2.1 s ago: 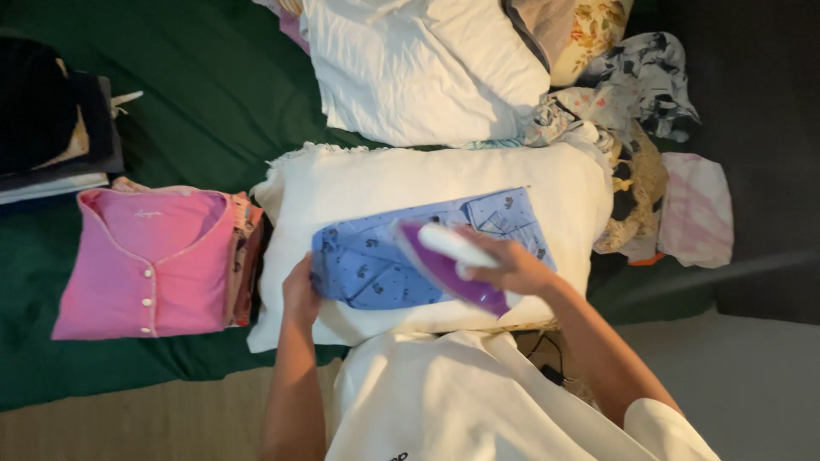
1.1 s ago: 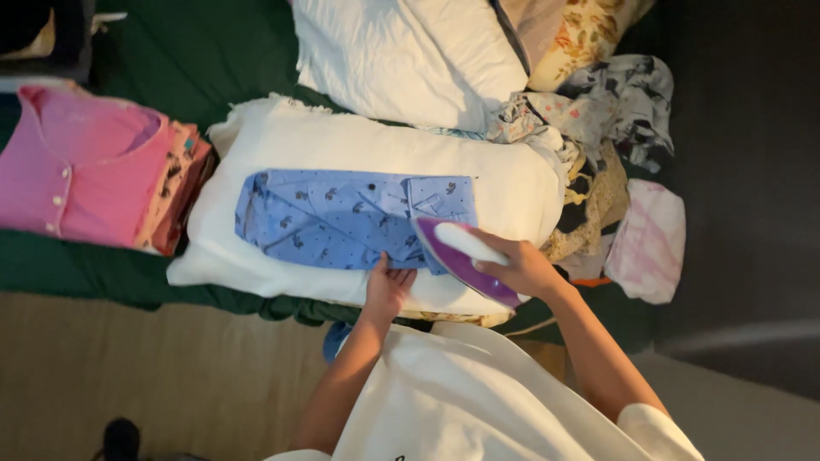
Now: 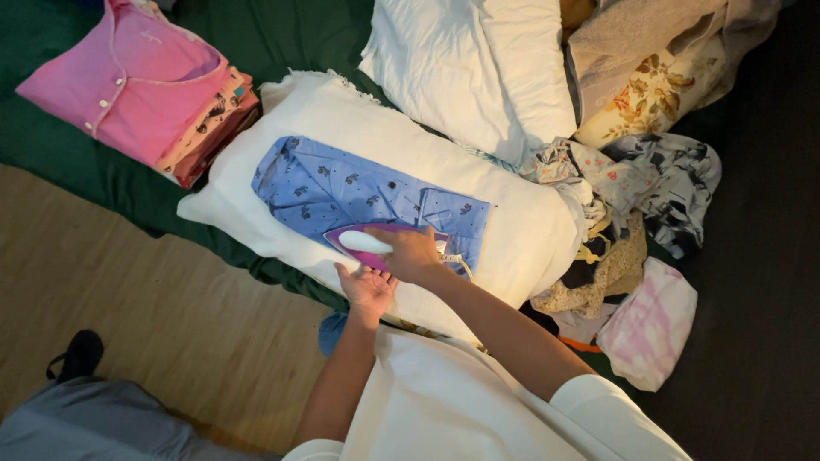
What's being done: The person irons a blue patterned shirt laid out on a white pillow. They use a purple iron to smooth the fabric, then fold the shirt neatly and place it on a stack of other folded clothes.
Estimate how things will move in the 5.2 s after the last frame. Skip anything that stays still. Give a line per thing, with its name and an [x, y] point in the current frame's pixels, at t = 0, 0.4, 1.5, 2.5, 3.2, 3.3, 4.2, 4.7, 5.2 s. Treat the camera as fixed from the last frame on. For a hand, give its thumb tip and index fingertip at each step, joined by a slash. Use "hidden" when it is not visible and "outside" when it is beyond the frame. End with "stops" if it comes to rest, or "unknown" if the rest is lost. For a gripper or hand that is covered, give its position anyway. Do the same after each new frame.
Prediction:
purple and white iron: [378, 246] [417, 281] [615, 282] [622, 292] [622, 292] [622, 292] [622, 292] [622, 292] [612, 291]
left hand: [330, 259]/[367, 267] [327, 262]/[360, 269] [434, 255]/[419, 253] [434, 245]/[419, 222] [433, 243]/[419, 221] [433, 243]/[418, 220] [434, 239]/[412, 197] [455, 267]/[470, 241] [452, 275]/[465, 238]
right hand: [380, 259]/[362, 231] [426, 289]/[400, 262] [545, 279]/[589, 266] [445, 262]/[464, 252] [457, 269]/[460, 267] [455, 270]/[460, 266] [444, 283]/[458, 268] [497, 273]/[500, 267] [566, 285]/[582, 288]

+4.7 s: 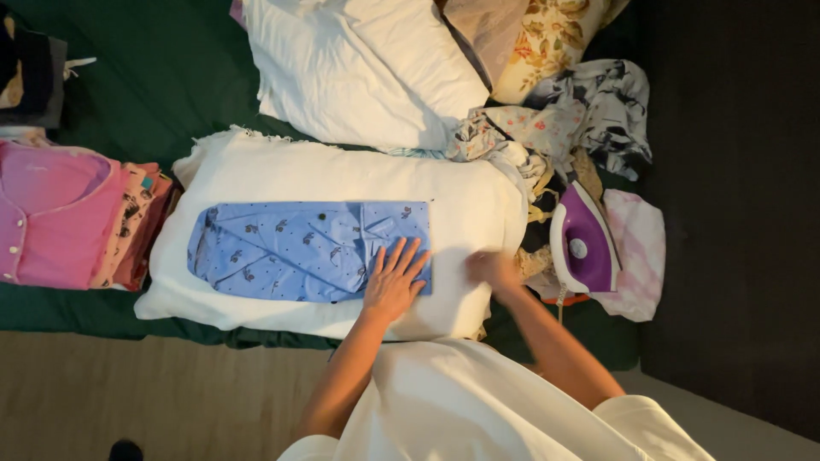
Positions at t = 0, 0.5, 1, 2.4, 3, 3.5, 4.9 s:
purple and white iron: [584, 241] [584, 246] [492, 271] [446, 296] [397, 271] [403, 237] [437, 260]
left hand: [424, 283]/[428, 252] [425, 290]/[424, 250] [411, 289]/[412, 246] [403, 290]/[412, 249] [400, 296]/[400, 243] [402, 301]/[388, 236] [388, 235]/[391, 230]
right hand: [470, 269]/[472, 261] [545, 252]/[562, 248] [494, 268]/[497, 283] [462, 288]/[465, 305] [411, 274]/[425, 276] [417, 224]/[424, 231] [461, 242]/[458, 251]

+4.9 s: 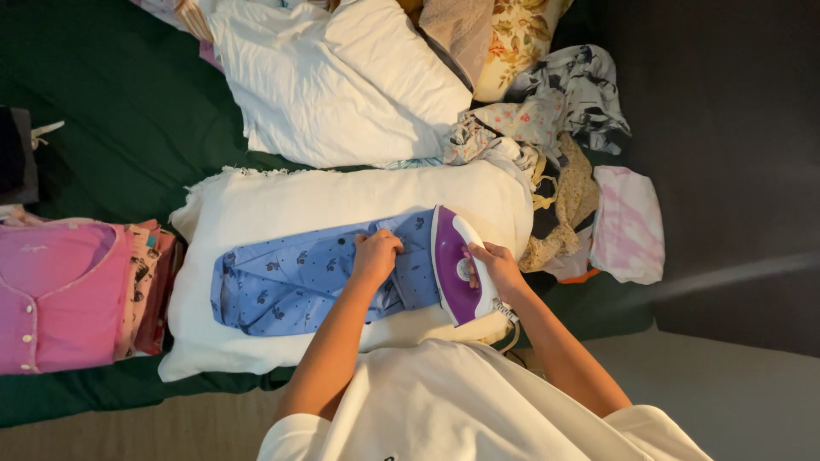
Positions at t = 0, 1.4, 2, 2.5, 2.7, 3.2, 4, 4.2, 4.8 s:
purple and white iron: [461, 266] [427, 257] [413, 252] [413, 254] [412, 249] [408, 247] [612, 189] [614, 199] [584, 240]
left hand: [393, 251]/[397, 245] [398, 272]/[388, 269] [393, 281]/[383, 256] [397, 289]/[386, 257] [399, 293]/[386, 254] [403, 287]/[379, 251] [455, 284]/[427, 248] [466, 279]/[431, 240] [431, 265]/[430, 237]
right hand: [469, 243]/[467, 253] [422, 239]/[425, 251] [397, 231]/[408, 243] [394, 232]/[407, 255] [399, 229]/[410, 249] [392, 219]/[400, 241] [584, 195]/[599, 176] [577, 215]/[598, 193] [548, 248]/[570, 229]

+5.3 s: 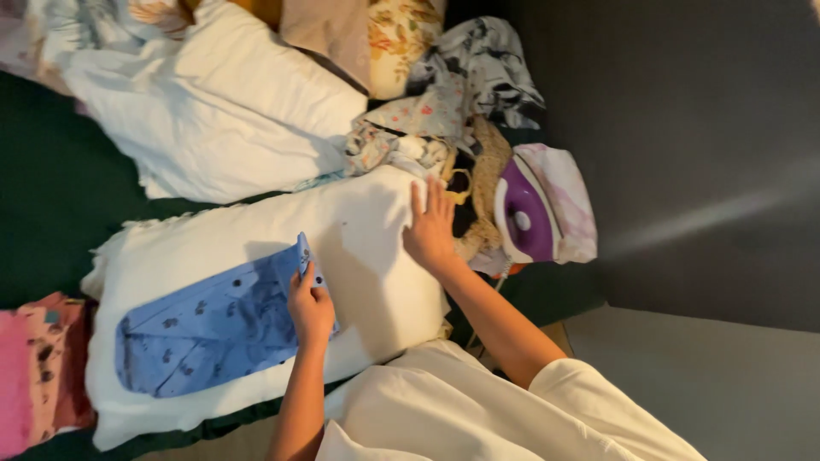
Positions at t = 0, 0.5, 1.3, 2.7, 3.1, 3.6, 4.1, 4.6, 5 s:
blue patterned shirt: [228, 323] [218, 335] [168, 338] [190, 330] [206, 330] [208, 334] [147, 341] [267, 310] [269, 312]
left hand: [316, 291]/[314, 264] [279, 316]/[265, 293] [137, 349]/[132, 320] [171, 358]/[177, 373] [190, 368]/[197, 372] [191, 383]/[190, 400] [183, 343]/[184, 350] [194, 321]/[193, 329] [241, 320]/[234, 326]
right hand: [406, 230]/[414, 184] [282, 308]/[287, 260] [191, 341]/[201, 297] [157, 292]/[181, 284] [176, 291]/[189, 277] [229, 317]/[260, 297] [184, 367]/[166, 352] [300, 364]/[278, 354] [292, 286]/[308, 264]

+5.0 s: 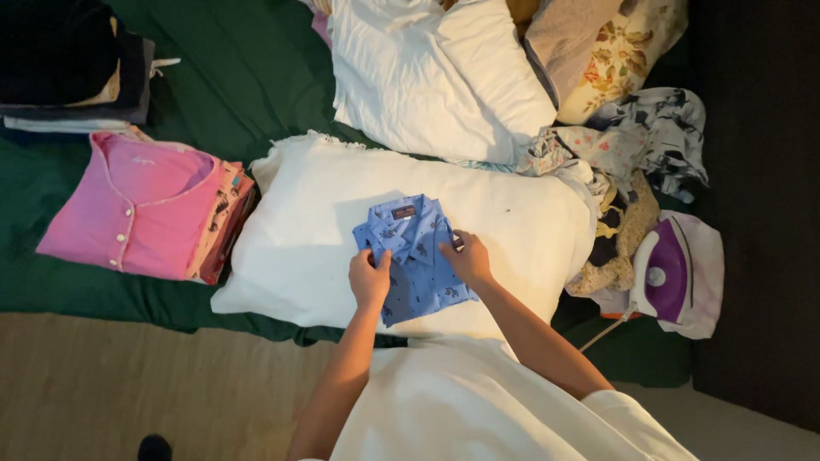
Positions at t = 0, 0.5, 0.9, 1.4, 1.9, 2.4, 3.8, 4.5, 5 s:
blue patterned shirt: [414, 259] [420, 264] [419, 267] [412, 262] [412, 260] [412, 263] [426, 274] stops
left hand: [388, 254]/[376, 257] [379, 240]/[363, 234] [383, 243]/[368, 242] [398, 295]/[382, 286] [408, 291]/[399, 297] [400, 283]/[398, 292] [397, 258]/[396, 275] [403, 262]/[396, 263] [394, 257]/[375, 255]
right hand: [438, 246]/[454, 234] [434, 229]/[445, 224] [439, 232]/[443, 232] [446, 298]/[473, 279] [458, 290]/[463, 283] [447, 279]/[474, 261] [457, 241]/[451, 252] [452, 244]/[450, 246] [452, 238]/[453, 232]

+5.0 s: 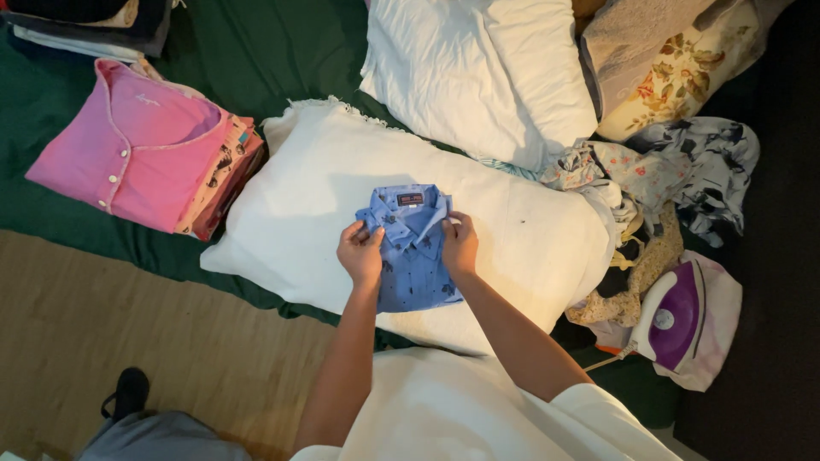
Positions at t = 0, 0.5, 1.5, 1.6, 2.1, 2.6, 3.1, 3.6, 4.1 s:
left hand: [382, 228]/[363, 223] [389, 277]/[368, 271] [399, 291]/[388, 276] [399, 290]/[387, 276] [399, 290]/[387, 277] [398, 288]/[388, 278] [412, 261]/[401, 227] [417, 259]/[416, 225] [534, 293]/[538, 275]
right hand: [446, 220]/[449, 214] [443, 270]/[460, 258] [450, 306]/[475, 288] [449, 305]/[468, 294] [443, 306]/[453, 300] [458, 301]/[473, 277] [417, 276]/[414, 240] [470, 297]/[472, 284] [570, 302]/[568, 294]

